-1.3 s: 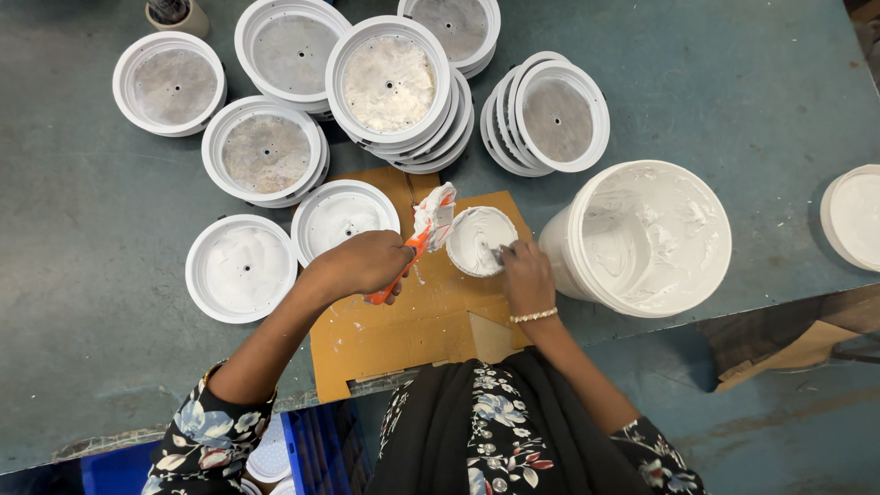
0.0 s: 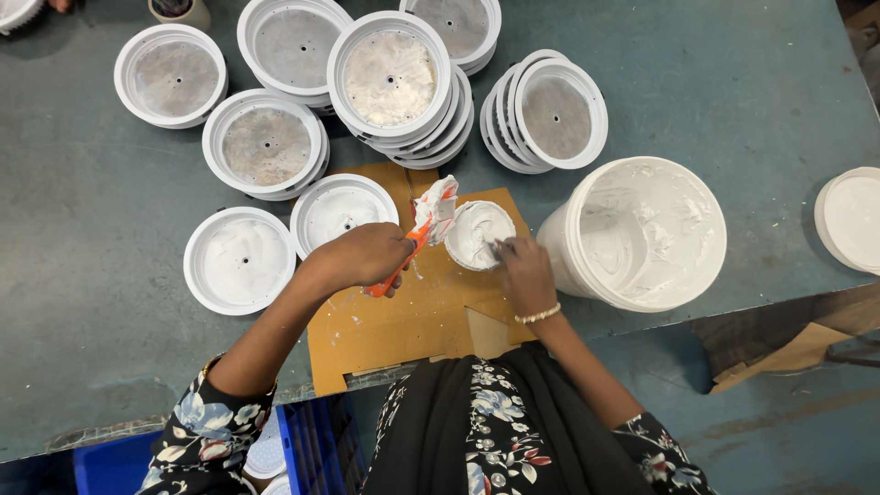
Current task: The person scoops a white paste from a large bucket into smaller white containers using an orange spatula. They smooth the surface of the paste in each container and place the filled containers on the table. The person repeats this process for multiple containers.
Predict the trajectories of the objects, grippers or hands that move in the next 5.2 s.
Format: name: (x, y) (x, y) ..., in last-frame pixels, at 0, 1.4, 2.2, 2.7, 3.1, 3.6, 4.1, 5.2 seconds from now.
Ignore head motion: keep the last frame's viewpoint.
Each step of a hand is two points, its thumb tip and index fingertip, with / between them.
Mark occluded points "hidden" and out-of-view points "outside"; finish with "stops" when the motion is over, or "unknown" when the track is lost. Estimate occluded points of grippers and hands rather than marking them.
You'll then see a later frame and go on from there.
orange spatula: (418, 238) (418, 240) (418, 238) (417, 238) (418, 234) (428, 258) stops
metal scraper: (495, 249) (509, 285) (519, 250) (524, 263) (522, 266) (528, 262) (470, 264) (469, 253)
left hand: (407, 247)/(397, 272) (404, 248)/(395, 276) (406, 247)/(396, 273) (407, 246)/(396, 273) (407, 248)/(395, 273) (421, 280)/(402, 272) (422, 284)/(413, 275) (412, 286)/(413, 275)
right hand: (508, 264)/(498, 247) (529, 301)/(513, 280) (520, 254)/(519, 251) (528, 267)/(527, 266) (526, 270)/(523, 268) (526, 264)/(530, 262) (477, 279)/(474, 259) (474, 262)/(472, 250)

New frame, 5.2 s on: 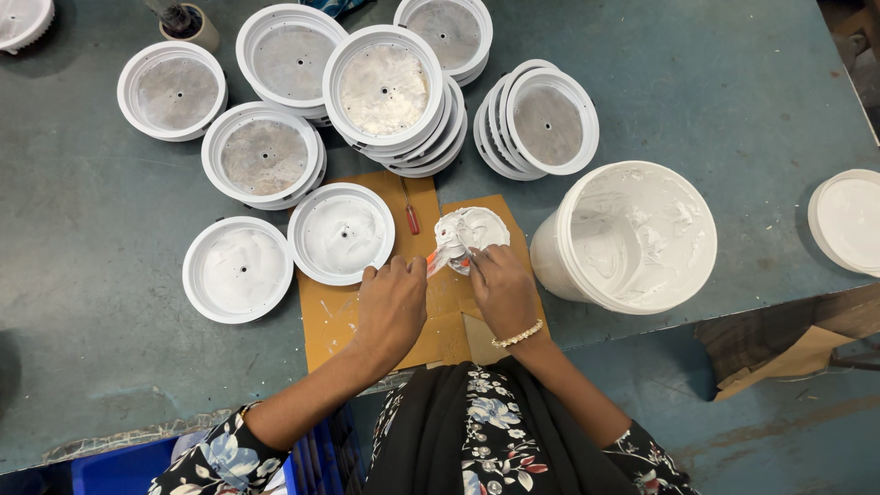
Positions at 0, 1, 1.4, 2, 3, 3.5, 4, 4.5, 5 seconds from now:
orange spatula: (433, 263) (430, 269) (436, 277) (405, 274) (410, 260) (417, 258) (414, 258) (410, 267) (418, 262)
metal scraper: (469, 256) (477, 245) (477, 244) (516, 253) (525, 265) (534, 240) (655, 207) hidden hidden
left hand: (412, 290)/(414, 279) (404, 296)/(408, 282) (407, 305)/(414, 291) (393, 296)/(384, 282) (394, 289)/(380, 275) (403, 281)/(386, 268) (400, 282)/(381, 278) (395, 296)/(380, 297) (405, 286)/(391, 288)
right hand: (473, 264)/(472, 253) (478, 252)/(484, 250) (477, 248)/(481, 246) (515, 254)/(511, 256) (523, 271)/(532, 273) (528, 244)/(533, 247) (655, 215)/(660, 207) (598, 226)/(594, 226) (594, 234)/(590, 232)

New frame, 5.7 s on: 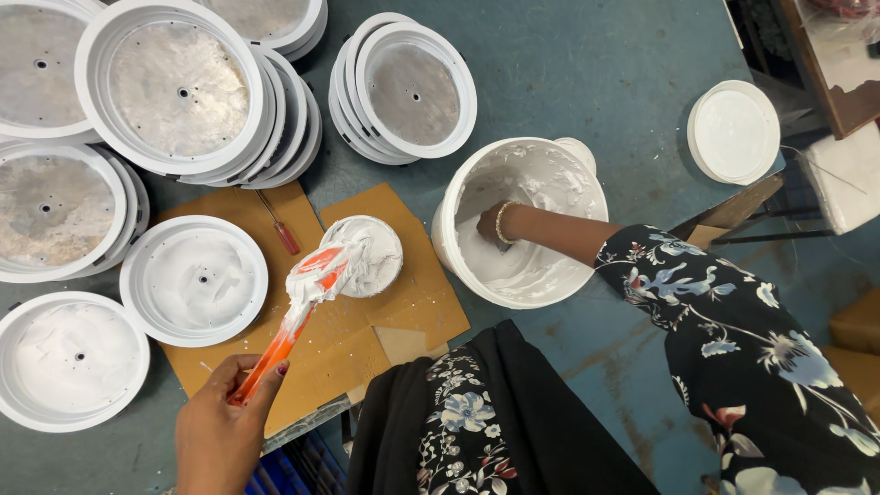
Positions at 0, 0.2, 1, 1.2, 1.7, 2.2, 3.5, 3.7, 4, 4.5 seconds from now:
orange spatula: (290, 325) (286, 325) (275, 329) (277, 333) (262, 364) (241, 376) (232, 385) (228, 393) (227, 394) (241, 381)
metal scraper: hidden (505, 250) (512, 218) (532, 196) (555, 208) (418, 226) (364, 321) (373, 310) (406, 263) (413, 240)
left hand: (280, 368)/(265, 367) (275, 369)/(260, 368) (263, 376)/(248, 369) (264, 382)/(248, 375) (247, 409)/(231, 396) (227, 422)/(219, 410) (218, 433)/(207, 427) (215, 440)/(206, 433) (214, 443)/(203, 437) (229, 427)/(218, 415)
right hand: (505, 240)/(504, 236) (502, 248)/(501, 246) (525, 217)/(507, 216) (551, 202)/(530, 196) (570, 215)/(548, 194) (437, 235)/(424, 216) (368, 341)/(360, 315) (382, 332)/(372, 312) (411, 266)/(406, 264) (425, 242)/(415, 241)

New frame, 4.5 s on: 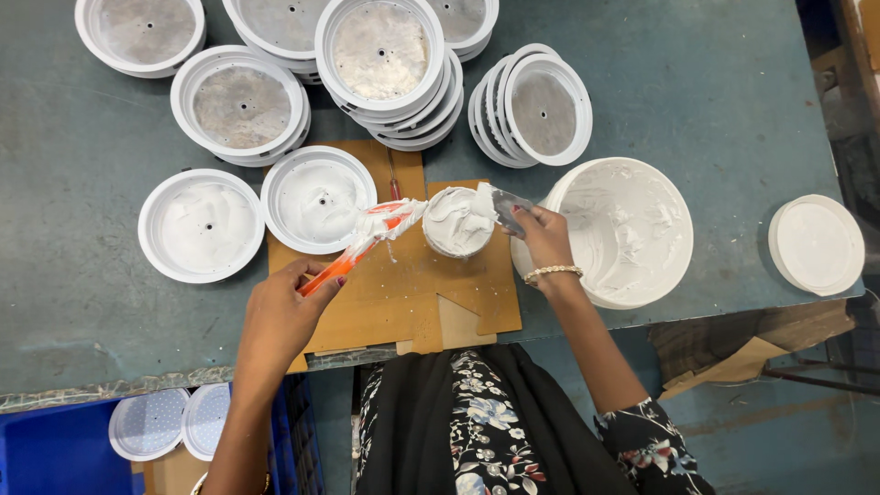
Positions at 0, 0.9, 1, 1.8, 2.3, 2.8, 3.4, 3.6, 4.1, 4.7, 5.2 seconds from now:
orange spatula: (355, 252) (351, 248) (338, 254) (315, 276) (330, 261) (338, 252) (349, 244) (353, 244) (342, 248) (330, 250) (341, 246)
metal scraper: (506, 208) (572, 224) (555, 233) (530, 279) (524, 285) (543, 282) (583, 249) (609, 231) (650, 214) (515, 205) (476, 233)
left hand: (337, 279)/(325, 274) (333, 280)/(320, 275) (315, 287)/(303, 281) (294, 307)/(290, 304) (309, 292)/(297, 288) (318, 282)/(306, 275) (329, 278)/(314, 274) (333, 276)/(322, 272) (322, 280)/(308, 276) (312, 284)/(299, 282) (321, 277)/(308, 277)
right hand: (517, 211)/(506, 210) (575, 231)/(572, 225) (560, 239)/(555, 235) (536, 278)/(533, 277) (530, 282)/(513, 282) (550, 279)/(531, 283) (595, 248)/(573, 243) (620, 233)/(599, 223) (661, 214)/(644, 204) (522, 206)/(514, 194) (487, 248)/(474, 225)

